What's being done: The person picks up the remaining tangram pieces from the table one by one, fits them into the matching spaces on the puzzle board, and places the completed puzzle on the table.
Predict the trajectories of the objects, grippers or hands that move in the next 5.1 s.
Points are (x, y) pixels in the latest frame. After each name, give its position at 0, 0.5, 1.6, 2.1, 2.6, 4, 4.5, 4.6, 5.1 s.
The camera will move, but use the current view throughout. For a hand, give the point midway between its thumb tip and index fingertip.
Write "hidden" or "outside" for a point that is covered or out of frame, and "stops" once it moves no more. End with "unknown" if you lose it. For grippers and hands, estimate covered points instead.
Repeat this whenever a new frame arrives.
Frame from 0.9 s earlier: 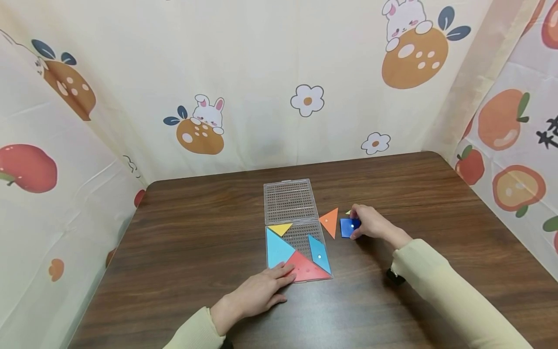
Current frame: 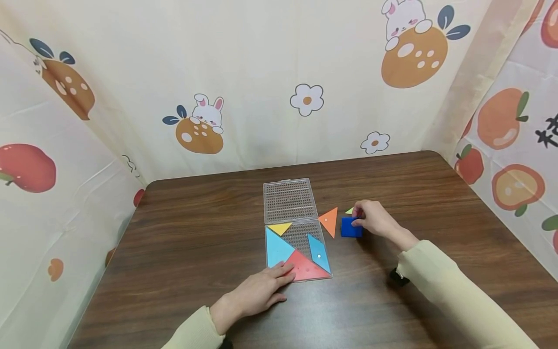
right hand: (355, 223) (357, 224) (356, 245) (355, 242) (353, 237) (356, 235) (358, 230) stops

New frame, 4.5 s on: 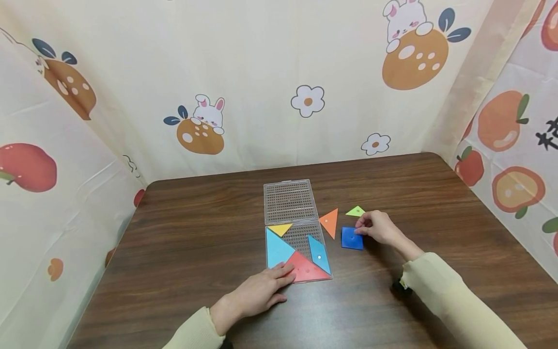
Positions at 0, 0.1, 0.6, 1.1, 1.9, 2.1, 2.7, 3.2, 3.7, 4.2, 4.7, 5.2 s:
dark blue square tangram piece: (352, 238) (351, 238) (347, 234) (335, 234) (315, 230) (310, 229) (301, 232) (297, 233) (295, 235) stops
right hand: (358, 232) (359, 232) (357, 230) (346, 231) (325, 227) (320, 227) (310, 228) (306, 229) (303, 231) stops

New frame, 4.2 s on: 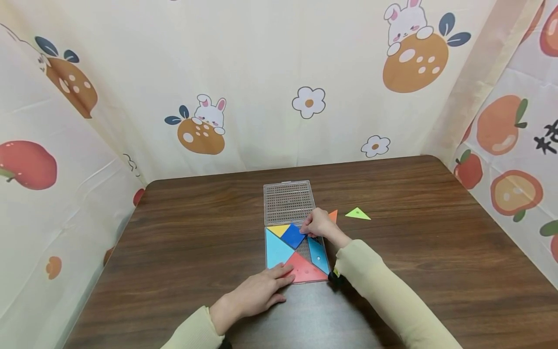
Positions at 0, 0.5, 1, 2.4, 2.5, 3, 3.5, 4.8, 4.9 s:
left hand: (292, 290) (292, 290) (293, 289) (292, 256) stops
right hand: (302, 233) (301, 235) (300, 234) (341, 221) (345, 219) (360, 214) (361, 215) stops

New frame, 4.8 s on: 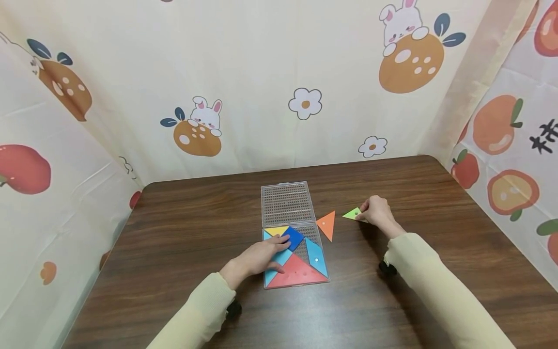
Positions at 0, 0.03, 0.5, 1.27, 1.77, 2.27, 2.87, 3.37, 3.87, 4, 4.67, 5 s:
small lime green triangle tangram piece: (353, 214) (353, 214) (356, 214) (354, 224) (354, 225) (352, 224) (352, 223) (353, 223) (355, 224) (353, 225) (334, 233) (326, 236)
right hand: (361, 217) (361, 218) (364, 217) (363, 230) (362, 230) (360, 227) (360, 228) (362, 228) (364, 228) (362, 228) (343, 237) (335, 241)

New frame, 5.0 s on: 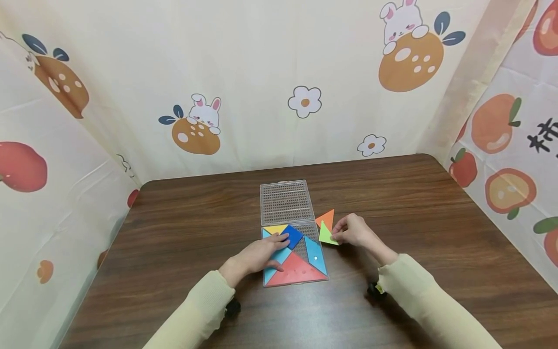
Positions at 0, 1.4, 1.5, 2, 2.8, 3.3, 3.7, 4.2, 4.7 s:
small lime green triangle tangram piece: (325, 235) (301, 244) stops
right hand: (334, 239) (308, 248) (307, 249) (306, 251) (306, 254) (305, 255) (305, 256) (314, 249) (327, 226)

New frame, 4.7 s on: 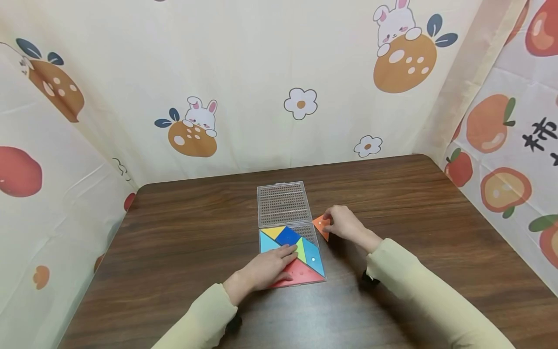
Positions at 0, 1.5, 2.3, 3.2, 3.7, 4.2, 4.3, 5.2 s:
orange triangle tangram piece: (322, 225) (319, 225) (331, 218) (334, 220) (337, 220) (332, 222) (329, 223) (311, 228)
right hand: (324, 227) (328, 234) (336, 222) (343, 223) (347, 223) (343, 226) (340, 226) (320, 229)

